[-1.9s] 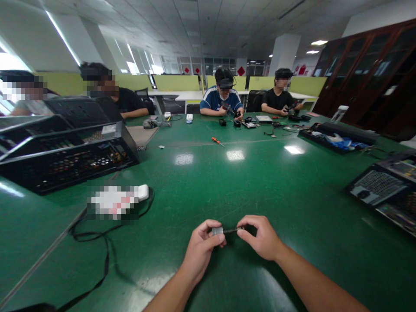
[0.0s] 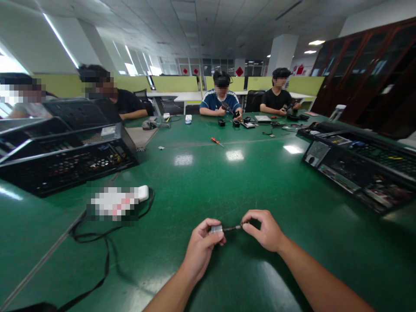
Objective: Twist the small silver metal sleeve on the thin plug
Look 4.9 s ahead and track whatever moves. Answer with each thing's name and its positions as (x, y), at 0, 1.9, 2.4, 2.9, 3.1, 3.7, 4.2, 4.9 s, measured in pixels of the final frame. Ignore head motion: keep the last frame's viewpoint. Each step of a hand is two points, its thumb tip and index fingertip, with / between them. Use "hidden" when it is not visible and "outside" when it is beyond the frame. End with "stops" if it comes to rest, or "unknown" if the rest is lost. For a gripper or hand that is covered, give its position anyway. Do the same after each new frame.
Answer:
thin black plug with silver metal sleeve: (224, 229) hidden (196, 262) (231, 235) (230, 233) stops

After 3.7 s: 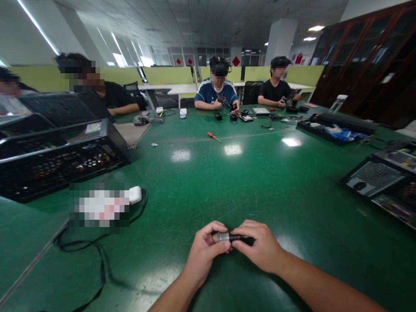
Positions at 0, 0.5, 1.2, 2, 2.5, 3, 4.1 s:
left hand: (231, 244)/(226, 234) (231, 244)/(226, 233) (230, 243)/(224, 232) (229, 241)/(223, 230) (228, 241)/(223, 230) (226, 240)/(221, 229) (224, 238)/(220, 229)
right hand: (234, 244)/(230, 241) (236, 242)/(232, 243) (238, 240)/(237, 241) (240, 240)/(239, 240) (241, 238)/(240, 239) (242, 238)/(241, 237) (244, 237)/(243, 236)

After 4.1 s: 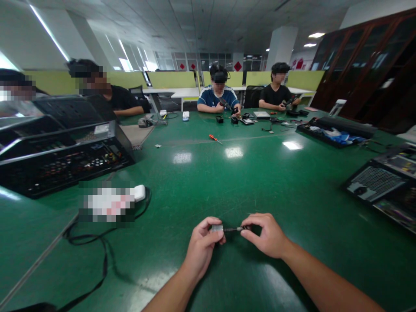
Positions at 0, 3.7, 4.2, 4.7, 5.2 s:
thin black plug with silver metal sleeve: (225, 229) (192, 278) (221, 235) stops
left hand: (223, 232)/(220, 224) (189, 286)/(185, 277) (222, 242)/(216, 233) (226, 247)/(220, 237) (225, 245)/(219, 236)
right hand: (242, 232)/(241, 232) (215, 231)/(205, 229) (236, 245)/(229, 226) (229, 241)/(227, 238) (231, 240)/(229, 238)

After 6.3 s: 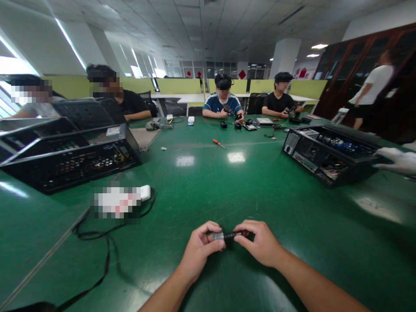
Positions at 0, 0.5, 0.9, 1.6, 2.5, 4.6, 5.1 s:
right hand: (236, 237)/(232, 237) (237, 237)/(234, 236) (238, 236)/(236, 236) (241, 236)/(238, 234) (243, 234)/(241, 234) outside unknown

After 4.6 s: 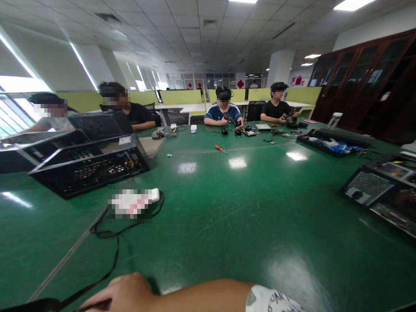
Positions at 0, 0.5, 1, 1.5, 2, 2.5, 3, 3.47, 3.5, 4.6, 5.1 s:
thin black plug with silver metal sleeve: hidden hidden (198, 265) (228, 243) stops

